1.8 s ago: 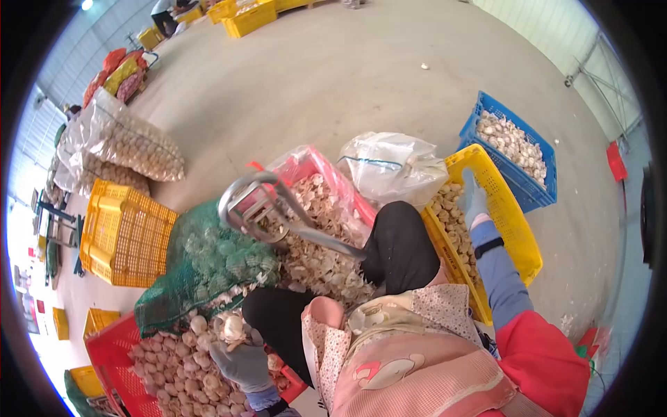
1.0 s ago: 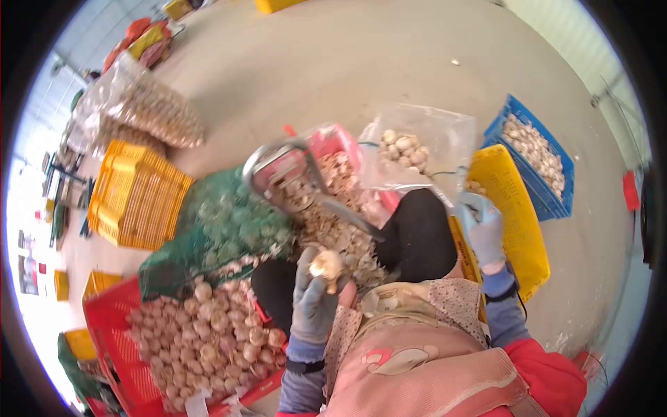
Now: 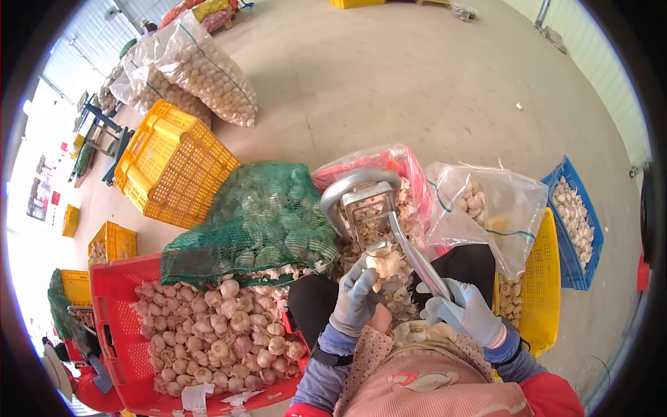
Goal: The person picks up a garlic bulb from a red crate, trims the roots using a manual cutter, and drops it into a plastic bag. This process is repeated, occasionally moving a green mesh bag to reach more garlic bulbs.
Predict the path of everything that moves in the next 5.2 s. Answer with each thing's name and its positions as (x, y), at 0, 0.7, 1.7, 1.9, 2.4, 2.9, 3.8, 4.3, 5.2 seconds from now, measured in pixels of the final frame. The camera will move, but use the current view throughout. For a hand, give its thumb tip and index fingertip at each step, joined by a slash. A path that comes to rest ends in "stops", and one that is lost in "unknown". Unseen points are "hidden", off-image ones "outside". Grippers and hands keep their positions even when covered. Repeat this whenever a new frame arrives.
garlic bulb: (382, 262) (382, 259) (375, 316) (365, 306) (370, 256) (387, 318) (487, 242) hidden hidden
garlic bulb: hidden hidden hidden hidden hidden hidden hidden (231, 284) (364, 278)
metal lever garlic cutter: (396, 227) (393, 226) (400, 259) (396, 236) (394, 222) (397, 238) (397, 238) (397, 238) (396, 228)
left hand: (368, 271)/(382, 252) (365, 269)/(382, 251) (381, 323)/(371, 297) (366, 321)/(354, 287) (376, 268)/(361, 239) (385, 336)/(385, 300) (284, 312)/(278, 301) (235, 288)/(219, 274) (366, 292)/(362, 261)
right hand: (430, 301)/(423, 294) (411, 278)/(420, 262) (416, 300)/(415, 283) (416, 269)/(418, 247) (405, 265)/(408, 247) (401, 308)/(397, 291) (502, 254)/(465, 253) (439, 290)/(424, 283) (428, 295)/(422, 288)

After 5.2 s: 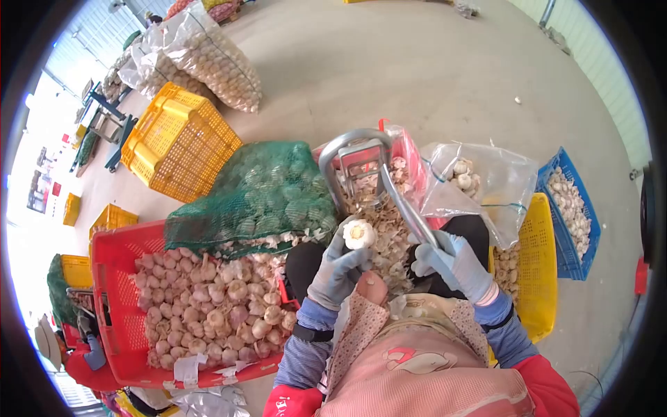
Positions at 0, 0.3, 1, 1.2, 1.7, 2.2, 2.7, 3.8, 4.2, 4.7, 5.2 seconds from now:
garlic bulb: (359, 235) (373, 221) (375, 216) (370, 233) (397, 263) (354, 245) (365, 217) (400, 303) (398, 290) (474, 190) hidden
left hand: (361, 247)/(357, 219) (380, 232)/(372, 210) (378, 220)/(381, 213) (380, 242)/(380, 225) (378, 283)/(378, 267) (355, 256)/(345, 230) (368, 227)/(359, 208) (398, 320)/(400, 286) (396, 298)/(394, 276) (291, 261)/(300, 260) (228, 242)/(220, 235)
right hand: (420, 248)/(415, 245) (417, 250)/(414, 246) (405, 244)/(417, 223) (405, 242)/(409, 212) (404, 251)/(392, 258) (404, 223)/(409, 208) (396, 227)/(402, 206) (415, 276)/(410, 268) (413, 287)/(395, 286) (489, 210)/(461, 208) (435, 229)/(420, 225)

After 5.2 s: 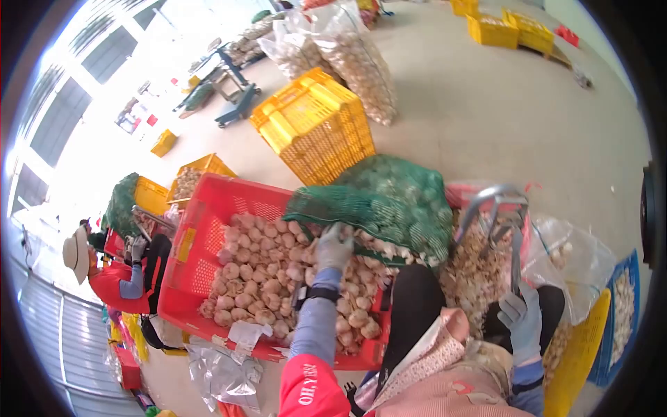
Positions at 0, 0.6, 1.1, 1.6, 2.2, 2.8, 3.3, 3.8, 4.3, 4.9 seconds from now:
garlic bulb: hidden (354, 252) (481, 320) (474, 278) (493, 265) (492, 277) (511, 322) (468, 320) (474, 300) (472, 314)
left hand: (347, 236)/(341, 227) (353, 261)/(354, 243) (473, 328)/(477, 301) (475, 290)/(471, 263) (496, 269)/(495, 257) (491, 279)/(495, 265) (475, 314)/(473, 306) (468, 332)/(467, 300) (464, 314)/(469, 287) (475, 325)/(474, 293)
right hand: (533, 289)/(521, 282) (513, 309)/(499, 302) (495, 310)/(477, 316) (514, 284)/(527, 264) (522, 297)/(518, 289) (512, 296)/(528, 272) (523, 320)/(504, 323) (477, 322)/(472, 304) (487, 278)/(471, 300) (491, 289)/(481, 297)

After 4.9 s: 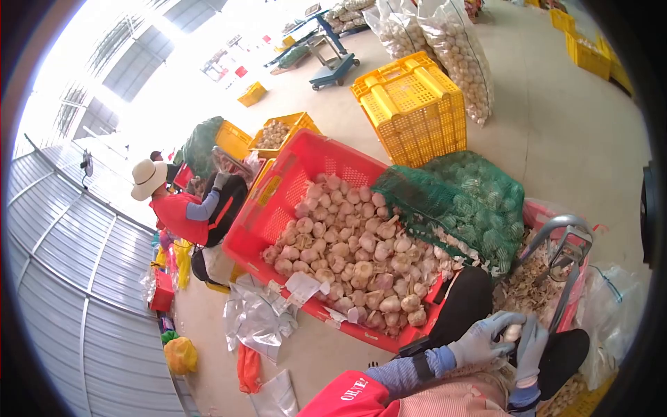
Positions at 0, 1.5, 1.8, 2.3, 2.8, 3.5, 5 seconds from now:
garlic bulb: (512, 333) (540, 335) (603, 338) hidden hidden hidden hidden
garlic bulb: hidden hidden hidden hidden (392, 226) (504, 294) (529, 319)
metal lever garlic cutter: (574, 272) (574, 272) (574, 272) (574, 272) (574, 272) (573, 276) (572, 286)
left hand: (510, 344)/(521, 312) (526, 349)/(547, 313) (484, 283)/(485, 259) (380, 231)/(376, 221) (399, 230)/(386, 215) (506, 303)/(507, 274) (521, 322)/(531, 307)
right hand: (535, 316)/(524, 320) (539, 338)/(548, 320) (613, 342)/(607, 327) unknown

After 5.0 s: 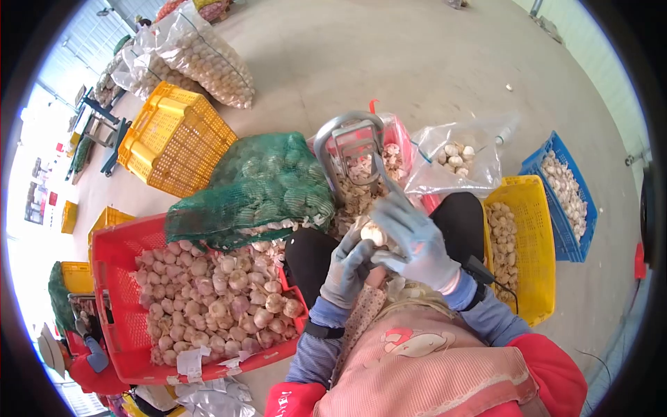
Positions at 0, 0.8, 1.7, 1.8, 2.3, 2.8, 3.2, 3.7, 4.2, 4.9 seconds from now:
garlic bulb: (373, 234) (368, 199) (391, 246) (391, 251) (399, 264) (394, 261) (395, 263) (398, 275) (404, 276) (402, 270)
metal lever garlic cutter: (384, 175) (381, 161) (384, 175) stops
left hand: (365, 244)/(368, 222) (368, 207)/(366, 195) (387, 259)/(389, 248) (378, 257)/(385, 255) (399, 265)/(400, 266) (384, 260)/(390, 252) (390, 271)/(382, 265) (375, 259)/(384, 260) (403, 276)/(414, 272) (403, 280)/(406, 265)
right hand: (382, 248)/(386, 205) (409, 212)/(403, 209) (389, 247)/(384, 232) (397, 241)/(384, 238) (409, 228)/(382, 268) (395, 257)/(391, 246) (389, 281)/(389, 249) (408, 268)/(393, 245) (412, 269)/(400, 250) (414, 256)/(401, 243)

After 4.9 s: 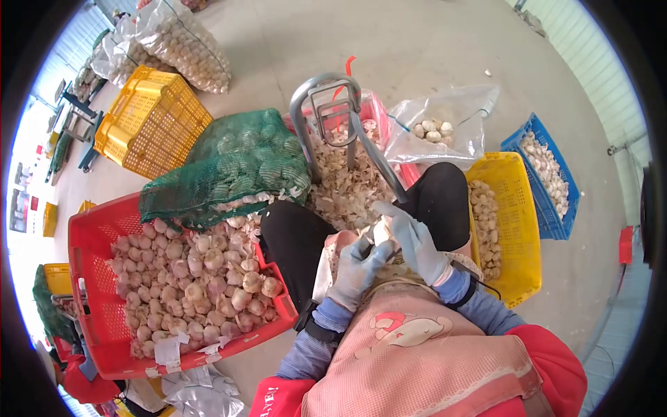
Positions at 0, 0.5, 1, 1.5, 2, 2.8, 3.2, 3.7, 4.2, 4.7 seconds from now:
garlic bulb: (385, 234) (370, 231) (380, 241) hidden hidden hidden hidden hidden hidden hidden
garlic bulb: hidden hidden hidden hidden hidden (331, 170) (342, 163) (339, 163) (338, 165) (342, 185)
metal lever garlic cutter: (361, 136) (361, 136) (361, 136) (361, 136) (361, 136) (360, 125) (361, 127) (360, 139) (356, 116) (360, 133)
left hand: (387, 243)/(389, 229) (379, 249)/(370, 222) (359, 233)/(364, 231) (178, 235)/(177, 229) (219, 193)/(210, 192) (335, 184)/(321, 161) (345, 170)/(338, 157) (340, 163)/(337, 154) (319, 168)/(341, 158) (327, 184)/(349, 178)
right hand: (397, 216)/(382, 205) (391, 227)/(388, 210) (390, 222)/(377, 229) (415, 170)/(383, 182) (371, 201)/(356, 215) (385, 173)/(381, 175) (389, 177)/(383, 171) (371, 177)/(380, 172) (396, 166)/(387, 174) (378, 187)/(384, 156)

